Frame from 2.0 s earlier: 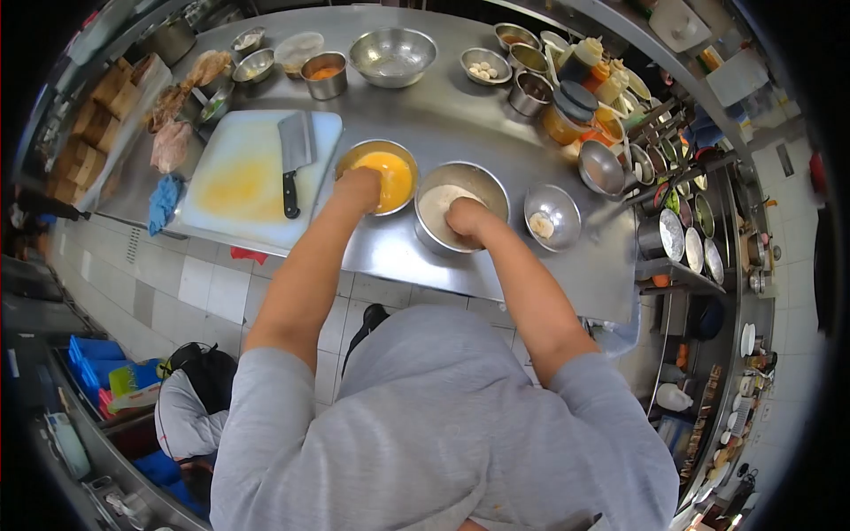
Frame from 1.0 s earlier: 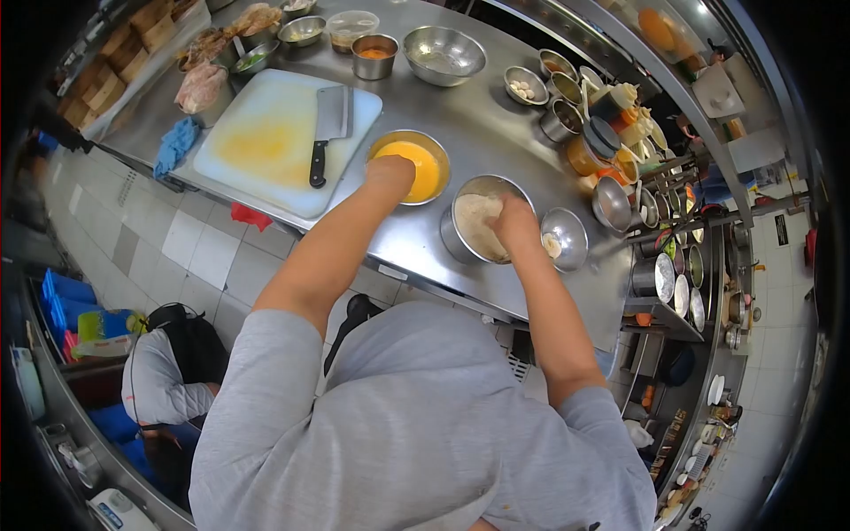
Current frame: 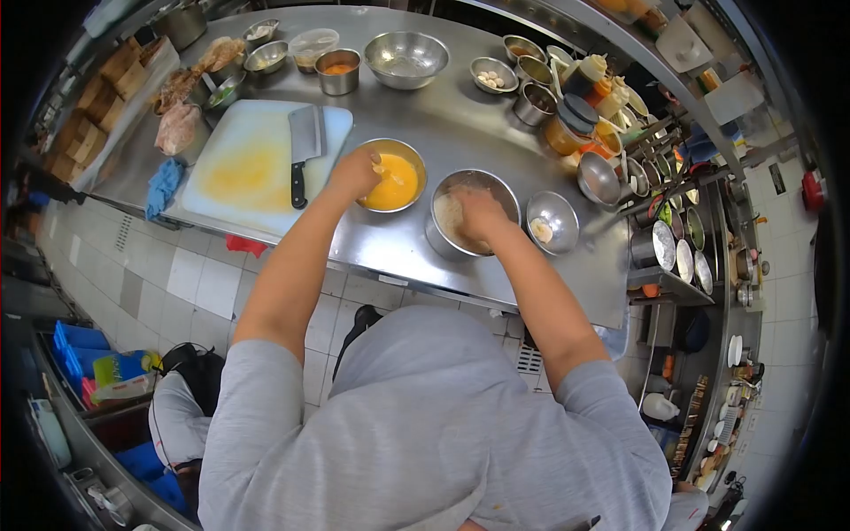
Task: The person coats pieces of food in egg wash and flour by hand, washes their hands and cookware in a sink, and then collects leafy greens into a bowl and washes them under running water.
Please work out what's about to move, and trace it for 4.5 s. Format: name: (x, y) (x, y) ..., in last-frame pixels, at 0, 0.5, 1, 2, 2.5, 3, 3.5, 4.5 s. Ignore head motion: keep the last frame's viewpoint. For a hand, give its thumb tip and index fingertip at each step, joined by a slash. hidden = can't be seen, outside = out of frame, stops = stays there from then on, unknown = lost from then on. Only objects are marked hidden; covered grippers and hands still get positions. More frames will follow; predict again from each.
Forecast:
pale piece of meat: (458, 212) (463, 224) (552, 213) (548, 232) stops
pale piece of meat: (377, 167) (378, 158) (379, 168) (373, 156) (467, 237) (461, 233) (456, 229) (459, 240)
left hand: (377, 172)/(373, 159) (376, 147)/(380, 142) (384, 171)/(382, 163) (382, 166)/(380, 152) (434, 186)/(441, 179) (391, 193)/(386, 184) (374, 179)/(376, 176) (372, 189)/(376, 182)
right hand: (464, 211)/(461, 190) (462, 229)/(464, 215) (562, 202)/(566, 197) (455, 244)/(446, 220) (482, 204)/(480, 187) (453, 227)/(457, 228) (450, 240)/(454, 211) (448, 239)/(464, 228)

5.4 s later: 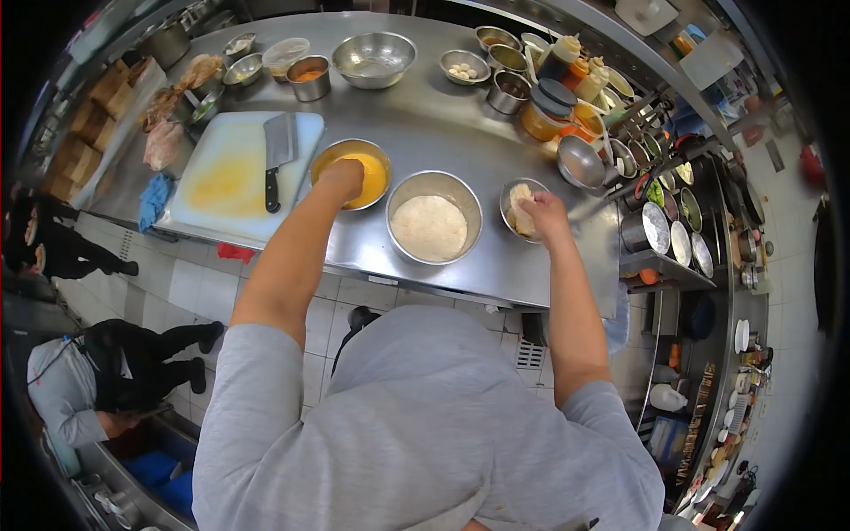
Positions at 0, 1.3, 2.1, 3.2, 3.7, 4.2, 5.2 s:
pale piece of meat: hidden (367, 151) hidden hidden hidden (427, 223) (503, 215)
left hand: (350, 184)/(353, 179) (371, 158)/(373, 140) (344, 190)/(351, 179) (342, 185)/(343, 176) (352, 185)/(352, 175) (357, 178)/(355, 169) (337, 162)/(339, 168)
right hand: (520, 198)/(525, 193) (425, 186)/(424, 185) (418, 221)/(426, 222) (427, 224)/(432, 229) (432, 241)/(439, 236) (428, 233)/(434, 217) (492, 194)/(500, 178)

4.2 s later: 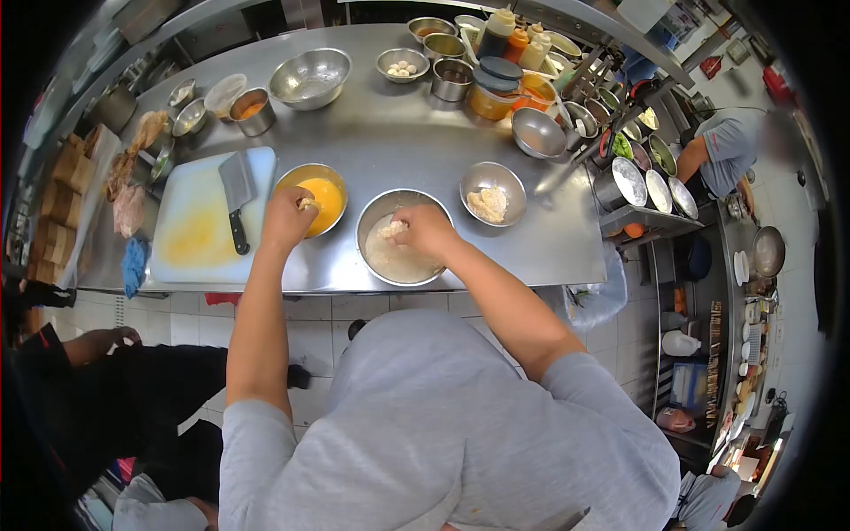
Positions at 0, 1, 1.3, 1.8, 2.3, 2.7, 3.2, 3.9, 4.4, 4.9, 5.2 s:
pale piece of meat: (392, 231) (467, 205) (487, 199) (487, 199) (487, 199) (487, 199) (487, 199) (487, 199) (487, 199) hidden hidden
pale piece of meat: (307, 203) (301, 207) (294, 204) (329, 188) hidden hidden hidden hidden (396, 227) (492, 191) (508, 198)
left hand: (311, 205)/(308, 196) (289, 193)/(294, 198) (276, 192)/(286, 193) (311, 185)/(318, 175) (313, 195)/(306, 182) (321, 215)/(318, 193) (321, 206)/(320, 186) (325, 209)/(324, 186) (328, 208)/(325, 188) (323, 212)/(319, 204) (308, 212)/(308, 206)
right hand: (393, 242)/(396, 224) (445, 189)/(452, 171) (396, 255)/(381, 216) (401, 211)/(400, 198) (418, 217)/(424, 209) (415, 211)/(419, 212) (416, 223)/(423, 207) (405, 215)/(415, 212) (400, 232)/(403, 217) (486, 193)/(500, 174) (411, 256)/(409, 213)

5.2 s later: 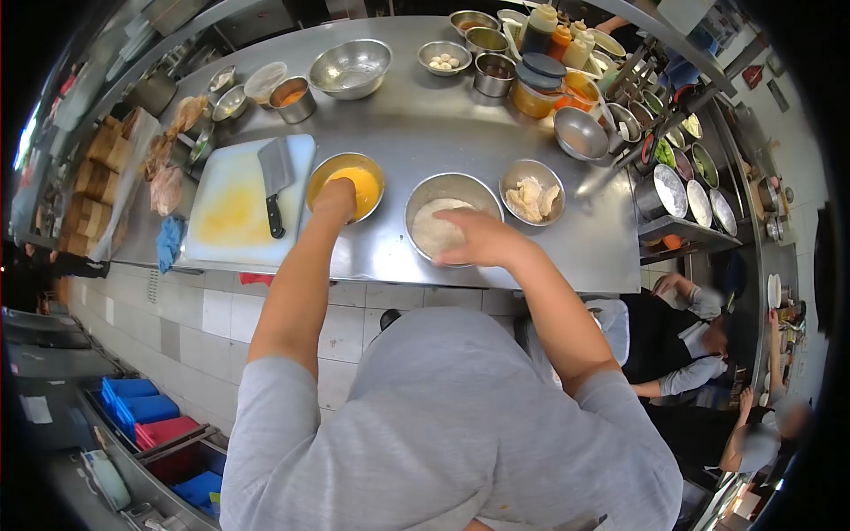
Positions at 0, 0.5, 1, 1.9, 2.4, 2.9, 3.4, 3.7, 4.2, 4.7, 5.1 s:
pale piece of meat: hidden (332, 182) (315, 193) (455, 249) (451, 237) (447, 226) (476, 206) (492, 194) (517, 177) (527, 193) (527, 193)
left hand: (345, 201)/(345, 194) (328, 193)/(332, 172) (316, 194)/(313, 174) (345, 201)/(344, 193) (351, 210)/(352, 206) (351, 207)/(352, 203) (351, 207)/(353, 200) (355, 205)/(356, 199) (356, 206)/(357, 199) (351, 201)/(353, 194) (323, 167)/(325, 155)
right hand: (442, 252)/(444, 209) (425, 263)/(430, 231) (418, 247)/(429, 227) (446, 202)/(459, 183) (456, 222)/(462, 213) (444, 225)/(449, 203) (448, 214)/(456, 213) (440, 242)/(450, 230) (509, 178)/(520, 168) (565, 216)/(581, 197) (540, 225)/(548, 214)

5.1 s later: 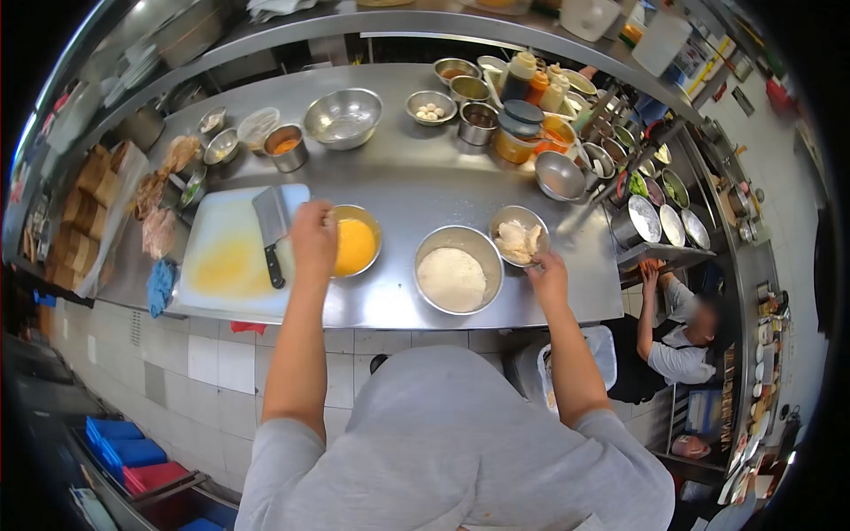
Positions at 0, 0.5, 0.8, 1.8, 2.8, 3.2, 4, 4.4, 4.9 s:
deep steel pot of flour: (458, 269) (458, 269) (458, 269) (458, 269) (466, 197) (432, 129) outside hidden hidden
small steel bowl: (518, 236) (493, 206) (442, 131) (364, 83) stops
left hand: (330, 221)/(332, 209) (331, 238)/(335, 223) (326, 232)/(324, 222) (270, 199)/(288, 208) (283, 238)/(297, 253) (272, 260)/(292, 271) (285, 230)/(303, 243) (207, 288)/(226, 298) (169, 385)/(184, 384)
right hand: (529, 266)/(536, 256) (507, 237)/(509, 232) (459, 159)/(459, 154) (460, 159)/(458, 142) (471, 226)/(485, 218) (430, 137)/(442, 131) unknown

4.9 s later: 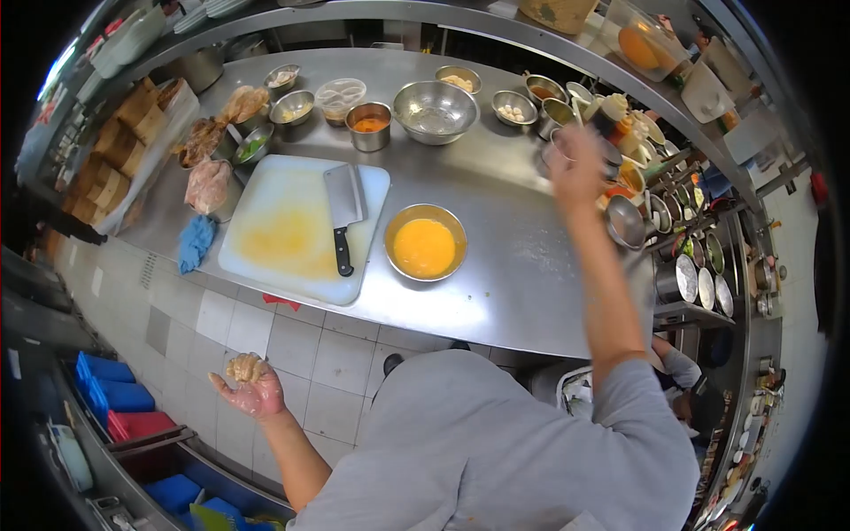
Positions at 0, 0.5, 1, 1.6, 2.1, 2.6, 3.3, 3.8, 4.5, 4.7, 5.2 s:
left hand: (210, 369)/(231, 372) (217, 311)/(242, 321) (213, 282)/(236, 295) (257, 264)/(282, 284) (275, 364)/(313, 383) (311, 380)/(348, 404) (318, 340)/(346, 371) (295, 336)/(320, 366) (280, 336)/(305, 366) (281, 338)/(306, 368) (332, 345)/(350, 375)
right hand: (560, 150)/(569, 129) (559, 253)/(582, 250) (574, 372)/(591, 367) (519, 456)/(523, 462) (534, 453)/(536, 453) (528, 468)/(529, 467) (498, 495)/(497, 498) (485, 509)/(483, 513) (489, 496)/(489, 500) (489, 496)/(490, 500) (488, 503)/(489, 506)

